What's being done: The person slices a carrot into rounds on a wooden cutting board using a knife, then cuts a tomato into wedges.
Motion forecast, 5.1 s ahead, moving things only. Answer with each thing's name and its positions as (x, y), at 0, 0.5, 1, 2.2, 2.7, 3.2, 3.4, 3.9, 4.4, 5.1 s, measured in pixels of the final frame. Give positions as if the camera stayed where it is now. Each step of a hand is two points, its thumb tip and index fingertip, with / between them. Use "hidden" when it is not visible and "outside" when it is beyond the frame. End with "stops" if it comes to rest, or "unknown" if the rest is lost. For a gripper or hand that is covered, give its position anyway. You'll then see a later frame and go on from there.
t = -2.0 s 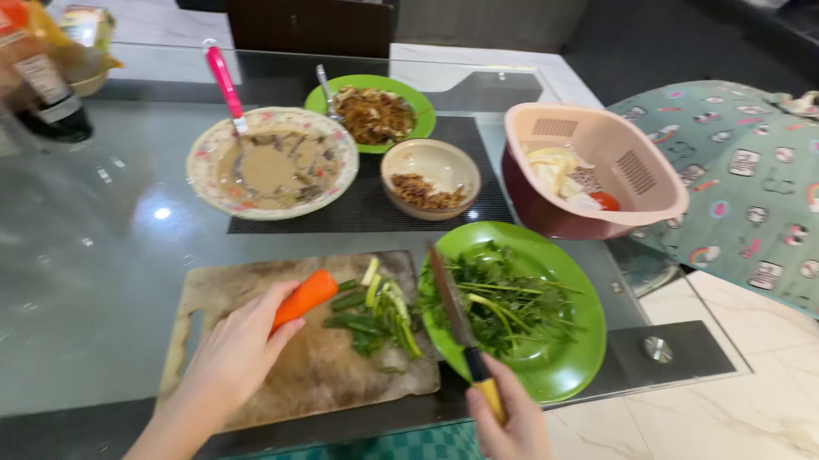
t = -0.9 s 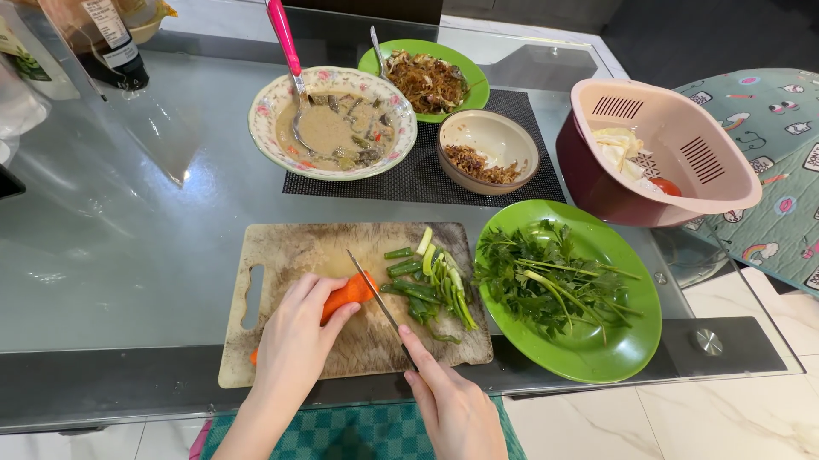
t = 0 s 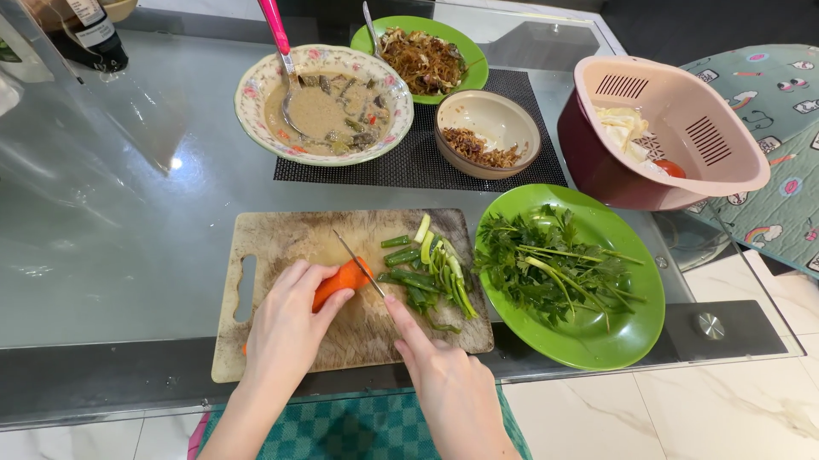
left hand: (346, 292)/(331, 274) (349, 292)/(332, 275) (349, 296)/(335, 276) (351, 299)/(333, 262) (348, 300)/(341, 243) (349, 299)/(340, 243) (347, 300)/(340, 246) (347, 294)/(342, 249) (349, 296)/(341, 253) (342, 297)/(326, 249)
right hand: (401, 351)/(394, 292) (398, 347)/(390, 284) (400, 355)/(392, 293) (400, 361)/(389, 302) (392, 359)/(386, 298) (396, 358)/(386, 298) (396, 355)/(382, 294) (383, 344)/(375, 287) (380, 344)/(372, 285) (385, 352)/(380, 294)

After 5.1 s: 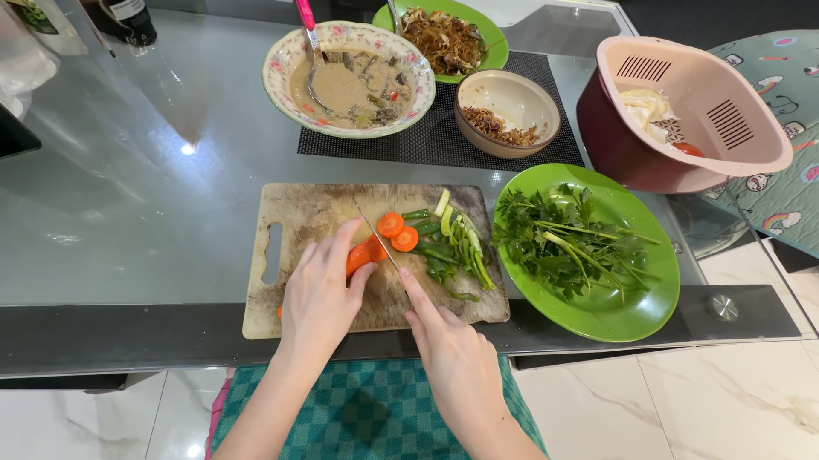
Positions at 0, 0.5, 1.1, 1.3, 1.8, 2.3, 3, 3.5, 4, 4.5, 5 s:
yellow-handled kitchen knife: (394, 263) (393, 263) (390, 262) (393, 262) (392, 260) (388, 259) (384, 258) (378, 256) (399, 269) (383, 271) (382, 269)
left hand: (369, 267)/(356, 219) (368, 267)/(358, 218) (370, 265)/(361, 232) (371, 267)/(362, 237) (369, 262)/(348, 227) (366, 267)/(357, 218) (365, 266)/(358, 221) (364, 264)/(354, 225) (358, 271)/(346, 247) (357, 272)/(344, 225) (357, 271)/(348, 222)
right hand: (410, 320)/(406, 265) (410, 321)/(404, 265) (409, 319)/(397, 265) (407, 318)/(399, 263) (411, 314)/(406, 259) (406, 316)/(397, 261) (400, 310)/(392, 259) (391, 307)/(387, 259) (411, 318)/(417, 266) (406, 324)/(397, 274) (402, 321)/(394, 272)

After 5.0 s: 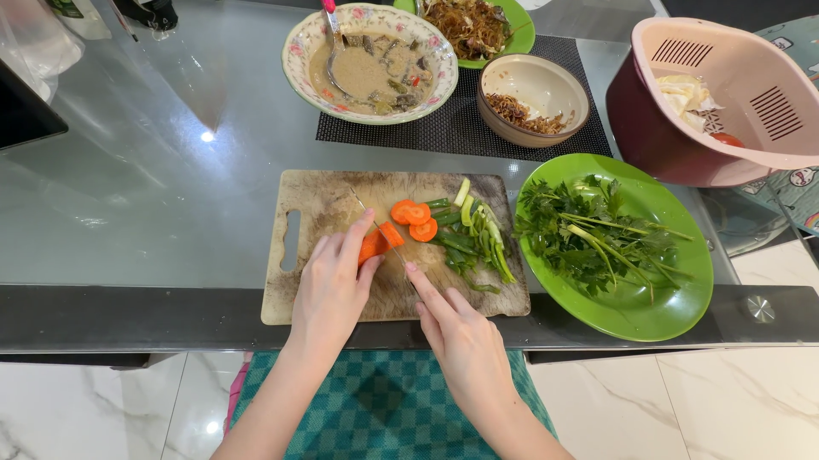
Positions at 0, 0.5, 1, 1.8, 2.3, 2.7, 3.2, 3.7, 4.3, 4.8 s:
orange carrot: (370, 247) (369, 246) (372, 245) (364, 248) (362, 248) (362, 248) (364, 250) (369, 249) (350, 253) (351, 252)
yellow-handled kitchen knife: (399, 257) (398, 256) (397, 248) (411, 248) (391, 254) (388, 250) (387, 252) (387, 253) (385, 266) (383, 260)
left hand: (374, 259)/(367, 209) (375, 259)/(364, 210) (377, 258)/(368, 211) (365, 257)/(357, 223) (367, 261)/(356, 210) (367, 263)/(358, 214) (366, 262)/(361, 217) (369, 264)/(364, 221) (355, 264)/(346, 243) (355, 266)/(344, 219)
right hand: (419, 310)/(411, 260) (420, 308)/(412, 260) (417, 300)/(409, 252) (422, 297)/(422, 247) (408, 306)/(402, 256) (409, 302)/(400, 252) (405, 304)/(398, 253) (406, 304)/(398, 256) stops

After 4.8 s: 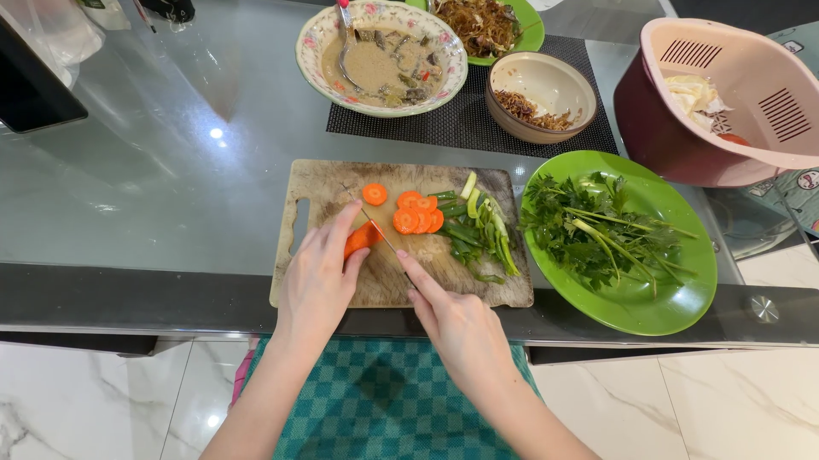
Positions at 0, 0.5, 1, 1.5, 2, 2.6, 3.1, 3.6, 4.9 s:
orange carrot: (360, 239) (360, 237) (363, 236) (359, 240) (356, 242) (357, 241) (355, 243) (352, 247) (344, 249)
yellow-handled kitchen knife: (392, 247) (391, 243) (387, 242) (392, 243) (383, 248) (379, 249) (383, 244) (378, 254) (367, 252)
left hand: (364, 253)/(354, 205) (363, 250)/(359, 202) (361, 249)/(360, 210) (362, 251)/(349, 229) (361, 253)/(355, 213) (360, 250)/(354, 234) (354, 255)/(349, 233) (354, 255)/(348, 239) (349, 257)/(343, 238)
right hand: (411, 298)/(404, 248) (411, 288)/(402, 246) (407, 290)/(400, 244) (408, 290)/(404, 245) (399, 296)/(393, 250) (394, 291)/(386, 248) (402, 288)/(394, 245) (395, 295)/(389, 250) (384, 296)/(379, 250)

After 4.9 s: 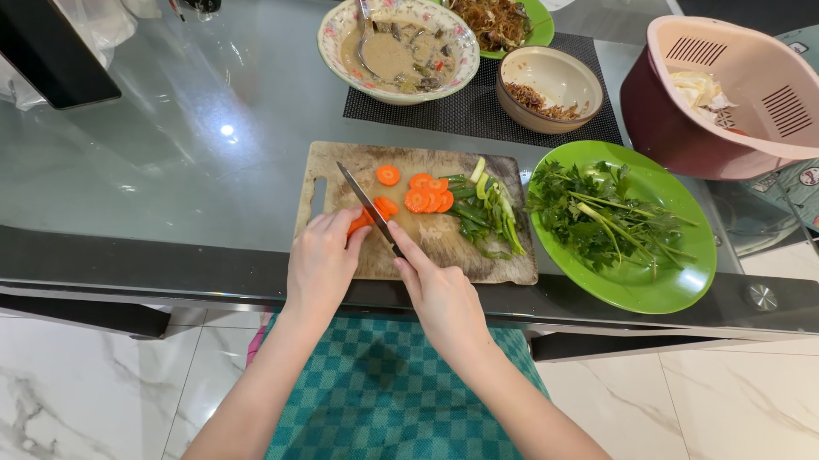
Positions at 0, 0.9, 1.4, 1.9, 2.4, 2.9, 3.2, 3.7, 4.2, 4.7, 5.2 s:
orange carrot: (360, 221) (362, 219) (358, 221) (354, 223) (357, 219) (351, 223) (350, 224) (349, 224) (348, 225) stops
left hand: (364, 229)/(359, 211) (364, 230)/(362, 194) (358, 234)/(355, 215) (358, 230)/(355, 215) (357, 233)/(357, 187) (355, 233)/(348, 213) (356, 231)/(350, 213) (356, 231)/(350, 214) (350, 237)/(347, 215) stops
right hand: (397, 265)/(393, 223) (392, 267)/(389, 223) (399, 262)/(397, 219) (394, 266)/(389, 224) (392, 262)/(386, 221) (386, 270)/(384, 226) (392, 266)/(387, 224) (389, 263)/(384, 220) (383, 267)/(375, 222) stops

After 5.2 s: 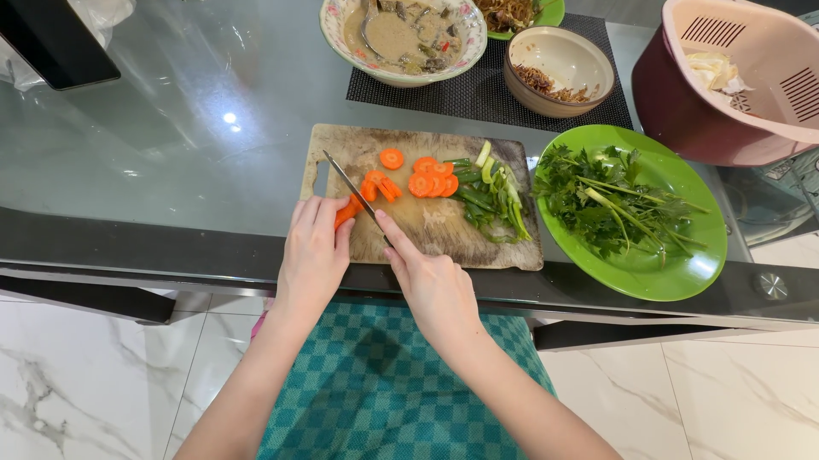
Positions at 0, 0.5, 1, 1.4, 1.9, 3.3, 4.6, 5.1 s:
left hand: (348, 222)/(344, 202) (346, 222)/(350, 179) (346, 224)/(337, 178) (345, 226)/(339, 178) (347, 223)/(344, 191) (338, 223)/(340, 182) (340, 217)/(331, 183) (338, 218)/(340, 185)

